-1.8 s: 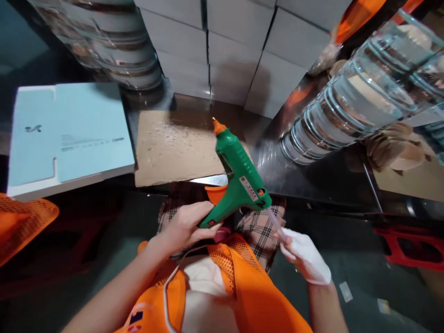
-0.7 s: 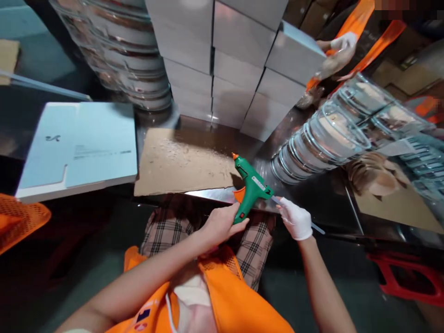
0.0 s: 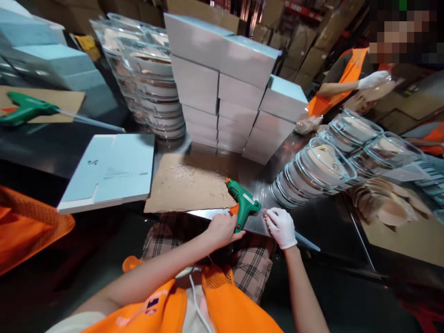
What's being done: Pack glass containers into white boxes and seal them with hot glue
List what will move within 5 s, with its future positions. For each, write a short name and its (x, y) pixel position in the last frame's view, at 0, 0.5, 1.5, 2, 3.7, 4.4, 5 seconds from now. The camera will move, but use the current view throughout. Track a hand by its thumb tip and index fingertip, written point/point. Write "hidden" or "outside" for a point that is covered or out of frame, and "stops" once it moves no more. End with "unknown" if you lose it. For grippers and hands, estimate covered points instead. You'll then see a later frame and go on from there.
green hot glue gun: (243, 200) (234, 197) (234, 197) (234, 197) (234, 197) (237, 197) (238, 195)
long translucent glue stick: (293, 234) (282, 231) (282, 231) (282, 231) (282, 231) (276, 215) (311, 204)
white folding box with logo: (111, 168) (117, 164) (95, 152) (166, 230) (204, 236) (151, 212) (152, 230)
left hand: (245, 233)/(232, 225) (106, 158)/(74, 160) (73, 158)/(41, 148) (131, 239)/(141, 233) (193, 264)/(192, 237) (137, 227)/(126, 227) (137, 242)/(126, 239)
right hand: (267, 214)/(265, 211) (275, 215)/(282, 204) (256, 223)/(260, 212) (209, 215)/(208, 208) (220, 229)/(239, 214) (236, 210)/(242, 214) (238, 223)/(233, 209)

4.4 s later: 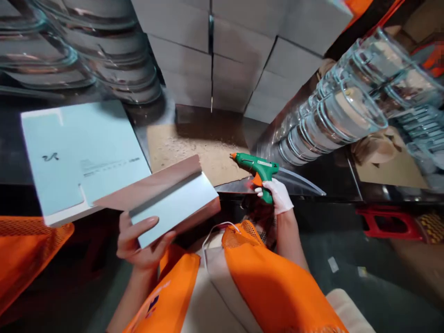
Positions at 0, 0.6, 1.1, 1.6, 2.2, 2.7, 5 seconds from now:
green hot glue gun: (258, 167) (263, 167) (261, 170) (265, 167) (266, 165) (269, 164) hidden
long translucent glue stick: (302, 179) (354, 167) (371, 194) (368, 192) (370, 189) (361, 162) hidden
white folding box with logo: (173, 203) (182, 222) (176, 222) (180, 218) (179, 217) (175, 212) (233, 205)
left hand: (169, 223)/(156, 226) (179, 239)/(165, 238) (172, 235)/(159, 240) (176, 231)/(161, 234) (176, 231)/(163, 234) (176, 229)/(162, 232) (230, 190)/(227, 182)
right hand: (258, 180)/(263, 183) (267, 195)/(256, 180) (257, 186)/(260, 186) (258, 183)/(265, 185) (261, 182)/(266, 183) (270, 182)/(273, 181) unknown

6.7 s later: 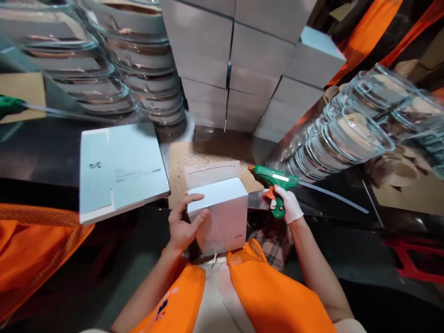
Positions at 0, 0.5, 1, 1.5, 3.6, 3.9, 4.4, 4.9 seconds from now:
long translucent glue stick: (334, 194) (323, 204) (327, 206) stops
white folding box with logo: (221, 215) (229, 217) (231, 225) (230, 231) (282, 171) (259, 217) (256, 224) (239, 194)
clear oval container: (364, 134) (364, 134) (364, 134) (364, 134) hidden (358, 210) (355, 177) (233, 198)
left hand: (205, 207)/(200, 199) (216, 210)/(212, 200) (211, 209)/(195, 183) (218, 213)/(217, 207) (274, 211)/(269, 152) (241, 247)/(256, 186) (232, 269)/(236, 195) (218, 231)/(215, 198)
right hand: (273, 184)/(266, 193) (276, 186)/(283, 197) (260, 207)/(248, 191) (248, 219)/(238, 207) unknown

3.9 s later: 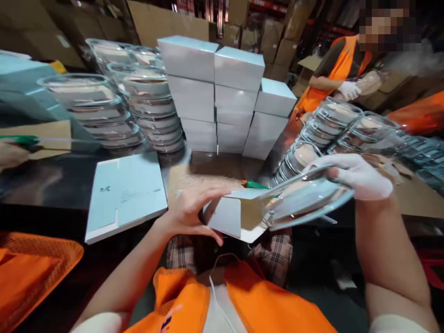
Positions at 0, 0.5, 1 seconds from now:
white folding box with logo: (236, 215) (234, 221) (224, 202)
clear oval container: (305, 199) (282, 171) (217, 204)
left hand: (223, 244)/(231, 189) (216, 264)/(217, 198) (206, 236)/(206, 210)
right hand: (321, 172)/(307, 174) (266, 128)/(277, 145) (260, 211)/(261, 185)

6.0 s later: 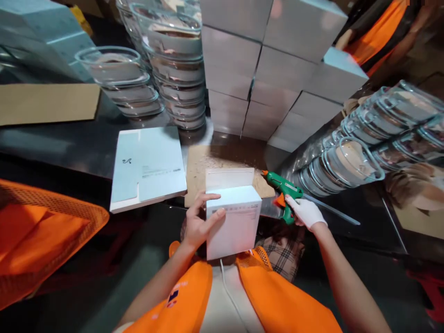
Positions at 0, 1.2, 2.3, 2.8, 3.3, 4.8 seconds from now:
green hot glue gun: (284, 190) (293, 195) stops
long translucent glue stick: (332, 209) (342, 218) stops
white folding box with logo: (232, 220) (244, 239) hidden (365, 51) stops
left hand: (223, 208)/(218, 200) (232, 210)/(230, 209) (198, 205)/(178, 178) (195, 203)/(177, 183) (200, 206)/(184, 187) unknown
right hand: (285, 197)/(292, 211) (264, 222)/(259, 207) unknown

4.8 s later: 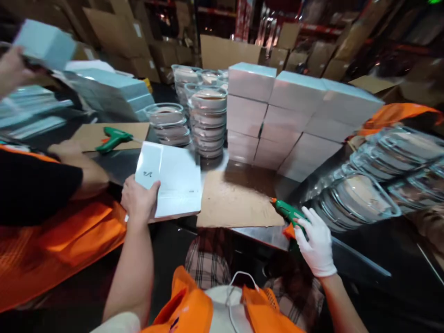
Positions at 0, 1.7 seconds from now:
right hand: (296, 228)/(292, 221) (281, 260)/(291, 247)

